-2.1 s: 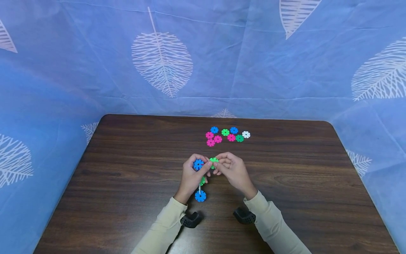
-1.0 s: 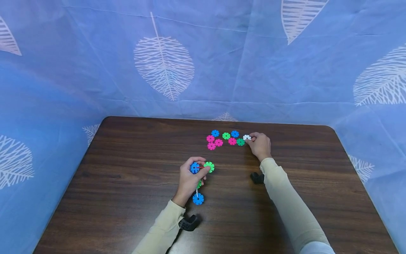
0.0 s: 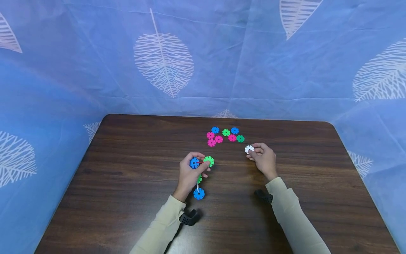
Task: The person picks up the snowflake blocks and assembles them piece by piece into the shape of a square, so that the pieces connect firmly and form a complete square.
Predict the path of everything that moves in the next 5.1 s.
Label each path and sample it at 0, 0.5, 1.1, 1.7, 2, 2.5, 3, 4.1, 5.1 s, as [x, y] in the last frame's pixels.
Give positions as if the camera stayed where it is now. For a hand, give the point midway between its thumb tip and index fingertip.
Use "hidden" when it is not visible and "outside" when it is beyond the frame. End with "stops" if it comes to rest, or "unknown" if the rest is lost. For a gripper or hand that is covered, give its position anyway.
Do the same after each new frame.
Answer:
white snowflake block: [249, 150] [230, 160] [221, 162] [220, 162] [220, 163] [220, 163] [216, 161] stops
dark green snowflake block: [240, 139] [240, 139] [240, 139] [240, 139] [240, 139] [240, 139] [240, 139] [240, 138] [240, 150]
right hand: [255, 148] [237, 159] [227, 162] [225, 164] [224, 164] [224, 165] [231, 160] [245, 138] [247, 149]

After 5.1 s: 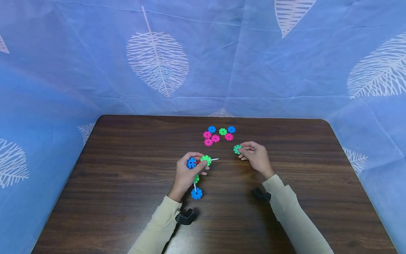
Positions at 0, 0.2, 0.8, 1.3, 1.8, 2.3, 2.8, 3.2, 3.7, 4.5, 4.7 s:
white snowflake block: [214, 159] [215, 160] [214, 162] [214, 163] [214, 161] [214, 159] [212, 154] [212, 151] [210, 148] [194, 154] hidden
dark green snowflake block: [237, 150] [234, 153] [225, 160] [222, 162] [221, 159] [221, 157] [218, 152] [218, 147] [216, 144] [194, 147] [191, 150]
left hand: [210, 159] [210, 159] [210, 161] [210, 161] [211, 160] [210, 159] [205, 154] [205, 154] [205, 153] stops
right hand: [244, 148] [240, 153] [231, 158] [228, 159] [228, 158] [226, 155] [222, 165] [207, 183] [211, 180] [221, 177] [221, 180]

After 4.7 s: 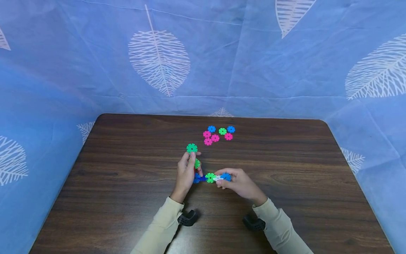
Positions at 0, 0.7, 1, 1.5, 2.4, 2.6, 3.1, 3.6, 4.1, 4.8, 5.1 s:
chain of joined snowflake blocks: [200, 177] [199, 178] [198, 179] [198, 178] [197, 181] [197, 180] [197, 182] [199, 185] stops
dark green snowflake block: [192, 148] [191, 150] [189, 150] [188, 151] [187, 152] [188, 152] [188, 152] [193, 155] [195, 155] stops
pink snowflake block: [228, 136] [228, 136] [228, 136] [228, 136] [233, 139] [233, 143] [219, 151] [209, 154] [206, 157] stops
right hand: [221, 178] [226, 168] [236, 150] [235, 137] [239, 139] [240, 142] [224, 150] [216, 156] [211, 159] stops

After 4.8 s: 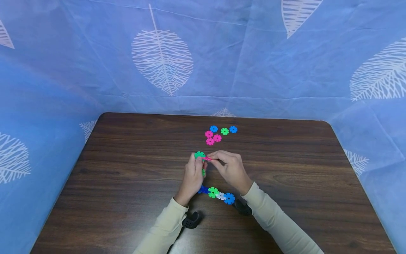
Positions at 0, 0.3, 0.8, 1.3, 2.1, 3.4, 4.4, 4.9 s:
pink snowflake block: [218, 138] [218, 138] [218, 138] [218, 138] [218, 138] [219, 154] [214, 160] [211, 162]
right hand: [213, 161] [212, 160] [214, 160] [226, 146] [222, 137] [223, 153] [218, 158] [216, 158]

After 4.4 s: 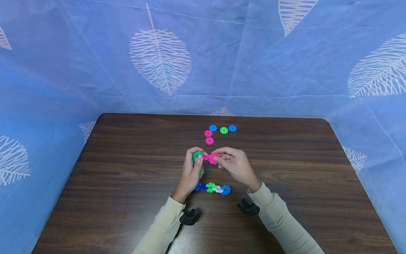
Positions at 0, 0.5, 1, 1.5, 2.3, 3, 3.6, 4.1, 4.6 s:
pink snowflake block: [213, 159] [211, 160] [211, 161] [209, 160] [207, 158] stops
pink snowflake block: [209, 141] [209, 141] [209, 141] [209, 141] [210, 141] [215, 140] [221, 146] [217, 155] [215, 157]
right hand: [218, 157] [215, 157] [215, 158] [222, 153] [215, 140] [220, 139] [226, 145] [220, 156] [218, 159]

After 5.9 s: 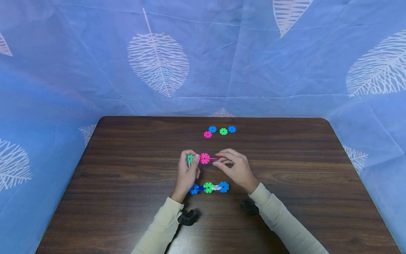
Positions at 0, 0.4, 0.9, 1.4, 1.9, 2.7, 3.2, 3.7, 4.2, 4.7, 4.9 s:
dark green snowflake block: [190, 159] [189, 158] [189, 157] [188, 155] [186, 156] [186, 156] [188, 156] [188, 156] [190, 156] [182, 155] [181, 155]
pink snowflake block: [199, 158] [197, 158] [197, 157] [196, 156] [194, 155] [194, 155] [197, 156] [197, 156] [198, 156] [190, 153] [189, 152]
pink snowflake block: [205, 159] [204, 159] [204, 158] [203, 156] [201, 156] [201, 155] [204, 157] [204, 157] [205, 157] [197, 151] [196, 150]
pink snowflake block: [213, 159] [212, 159] [212, 158] [211, 157] [210, 155] [210, 154] [213, 157] [212, 157] [213, 157] [205, 149] [203, 147]
blue snowflake block: [232, 130] [232, 130] [232, 129] [234, 129] [236, 139] [224, 154] [223, 157] [221, 157] [220, 157] [212, 147] [210, 144]
left hand: [202, 155] [200, 153] [201, 154] [200, 152] [198, 153] [198, 152] [200, 153] [200, 154] [201, 155] [193, 151] [192, 149]
right hand: [220, 159] [238, 142] [240, 130] [239, 129] [243, 137] [228, 151] [226, 154] [225, 154] [224, 153] [226, 164] [221, 174]

